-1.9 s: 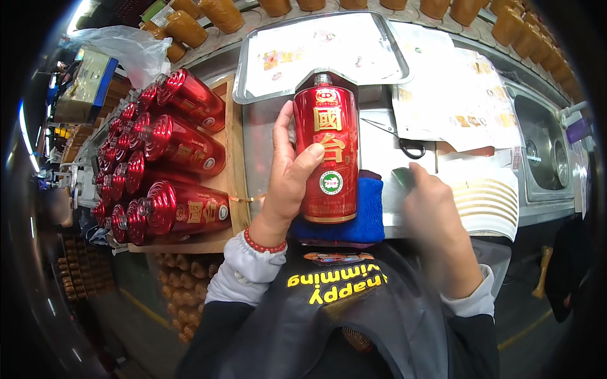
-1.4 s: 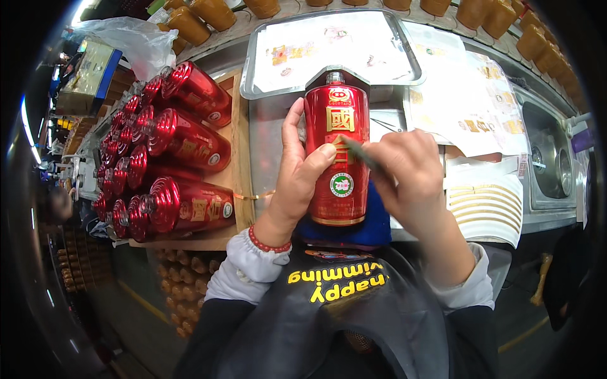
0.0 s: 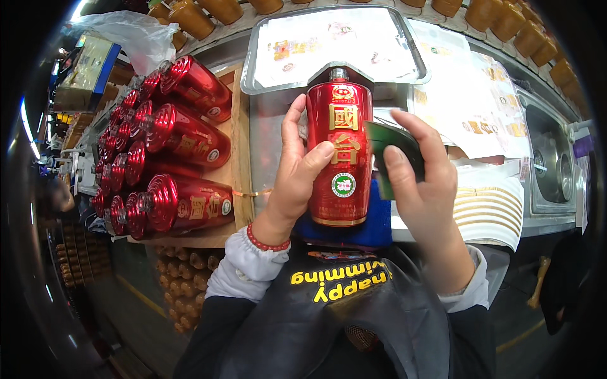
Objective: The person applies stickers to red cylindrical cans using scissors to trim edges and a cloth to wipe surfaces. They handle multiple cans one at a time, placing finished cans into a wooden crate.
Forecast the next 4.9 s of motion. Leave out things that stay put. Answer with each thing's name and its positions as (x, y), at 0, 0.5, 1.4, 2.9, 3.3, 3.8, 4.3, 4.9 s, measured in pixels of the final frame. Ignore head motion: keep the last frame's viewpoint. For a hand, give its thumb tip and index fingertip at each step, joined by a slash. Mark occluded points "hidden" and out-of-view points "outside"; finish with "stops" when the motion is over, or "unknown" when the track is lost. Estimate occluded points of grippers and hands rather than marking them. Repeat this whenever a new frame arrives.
dark green scraper card: (392, 152) (376, 163) (354, 188) (378, 164) (383, 162) (390, 159) (398, 156) (387, 156)
left hand: (331, 144)/(307, 98) (335, 168)/(307, 104) (319, 191)/(303, 139) (328, 194)/(319, 153) (328, 142)/(307, 114) (330, 144)/(307, 109) (330, 144)/(307, 108) (353, 204)/(352, 143)
right hand: (389, 152)/(391, 113) (379, 146)/(378, 130) (367, 183)/(362, 167) (377, 148)/(378, 143) (377, 173)/(353, 144) (382, 174)/(363, 144) (392, 163)/(389, 129) (386, 142)/(391, 129)

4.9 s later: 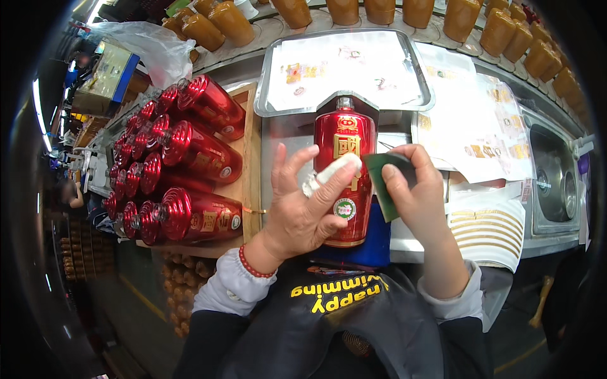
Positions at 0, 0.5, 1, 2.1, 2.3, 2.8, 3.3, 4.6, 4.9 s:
dark green scraper card: (387, 180) (392, 169) (391, 174) (361, 204) (402, 186) (366, 189) (385, 184) (395, 234) (376, 255)
left hand: (352, 225)/(353, 167) (345, 218)/(345, 161) (357, 176)/(352, 125) (314, 208)/(296, 173) (337, 248)/(304, 185) (343, 241)/(311, 181) (338, 247)/(313, 178) (338, 235)/(309, 178) (340, 233)/(313, 179)
right hand: (387, 167)/(392, 154) (388, 173)/(391, 159) (387, 165)/(386, 153) (370, 204)/(355, 188) (394, 191)/(397, 177) (376, 194)/(368, 180) (380, 177)/(385, 170) (387, 236)/(390, 224) (378, 261)/(378, 249)

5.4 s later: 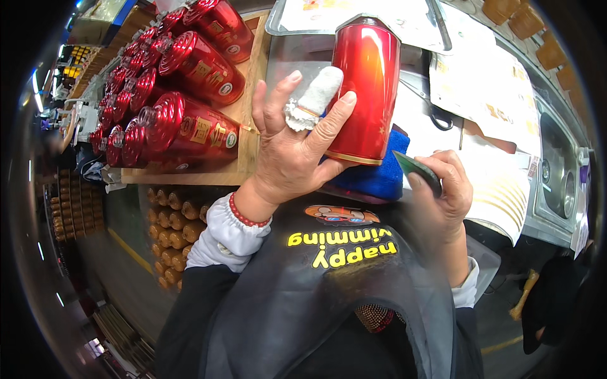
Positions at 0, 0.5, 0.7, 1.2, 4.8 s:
red bottle with gold characters: (363, 92) (358, 94) (364, 91) (357, 91) (151, 16)
dark green scraper card: (417, 172) (416, 169) (416, 163) (417, 153) hidden
left hand: (353, 157)/(348, 92) (353, 160)/(339, 92) (360, 159)/(355, 92) (361, 163)/(340, 72) outside
right hand: (408, 173)/(418, 157) (410, 169)/(417, 156) (409, 164)/(416, 152) (417, 146)/(425, 128) unknown

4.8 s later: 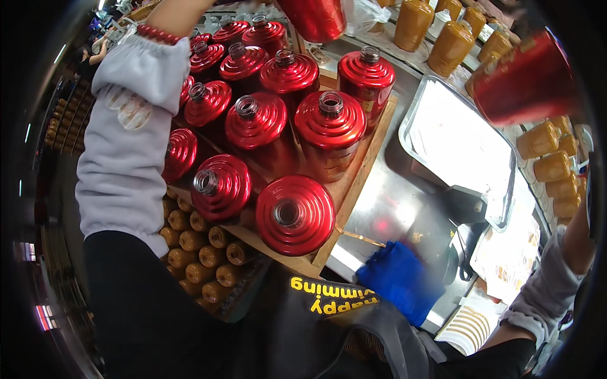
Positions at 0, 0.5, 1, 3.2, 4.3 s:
red bottle with gold characters: (313, 15) (330, 45) (324, 51) hidden hidden
red bottle with gold characters: hidden hidden hidden (438, 196) (428, 171)
red bottle with gold characters: hidden hidden hidden (437, 200) (442, 289)
left hand: outside outside (328, 27)/(316, 27) unknown

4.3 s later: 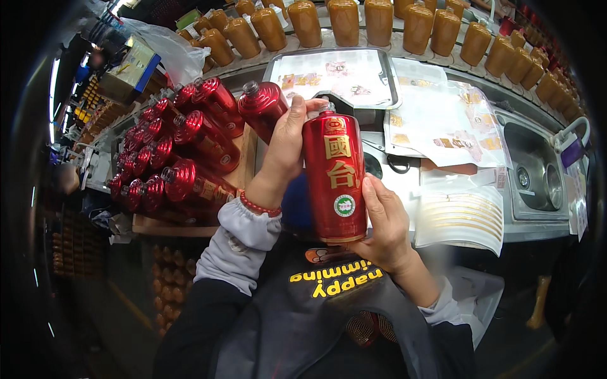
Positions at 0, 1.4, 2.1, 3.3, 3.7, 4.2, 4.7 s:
red bottle with gold characters: (335, 175) (326, 158) (322, 158) (327, 156) (323, 157) (331, 158) (331, 158)
left hand: (296, 95)/(325, 101) (299, 98)/(316, 107) (321, 216)/(295, 162) (327, 214)/(299, 152) (330, 212)/(294, 150) (338, 214)/(303, 152) (333, 213)/(301, 151)
right hand: (333, 234)/(366, 178) (315, 213)/(348, 158) (325, 219)/(343, 170) (342, 211)/(352, 176) (405, 183)/(406, 168) (430, 154)/(428, 149) (452, 165)/(453, 163)

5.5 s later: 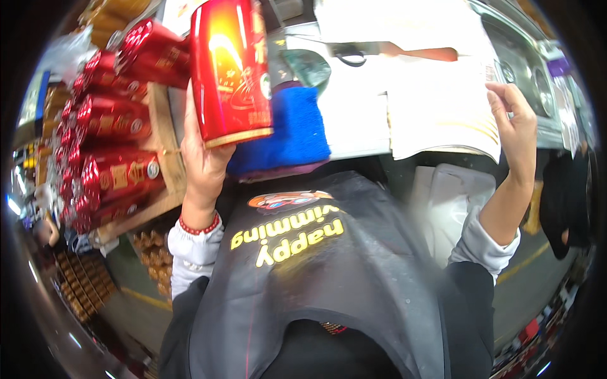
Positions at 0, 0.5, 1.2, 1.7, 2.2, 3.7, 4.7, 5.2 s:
red bottle with gold characters: (230, 71) (211, 91) (242, 65) (242, 65) (242, 65) (237, 70) (227, 70) (227, 70)
thin gold decal strip: (174, 151) (174, 151) (174, 151) (177, 141) (204, 189) hidden (268, 146) (270, 143)
left hand: (232, 140)/(196, 81) (190, 137)/(186, 95) (233, 201)/(230, 190) (214, 208)/(214, 200) (182, 189)/(196, 165) (268, 143)/(208, 93) (266, 166)/(260, 145) (280, 171)/(258, 152)
right hand: (490, 93)/(488, 86) (333, 61)/(329, 55) (175, 158)/(161, 145) (179, 141)/(188, 134) (221, 188)/(212, 175) (503, 38)/(504, 44) (274, 155)/(272, 146) (274, 155)/(283, 150)

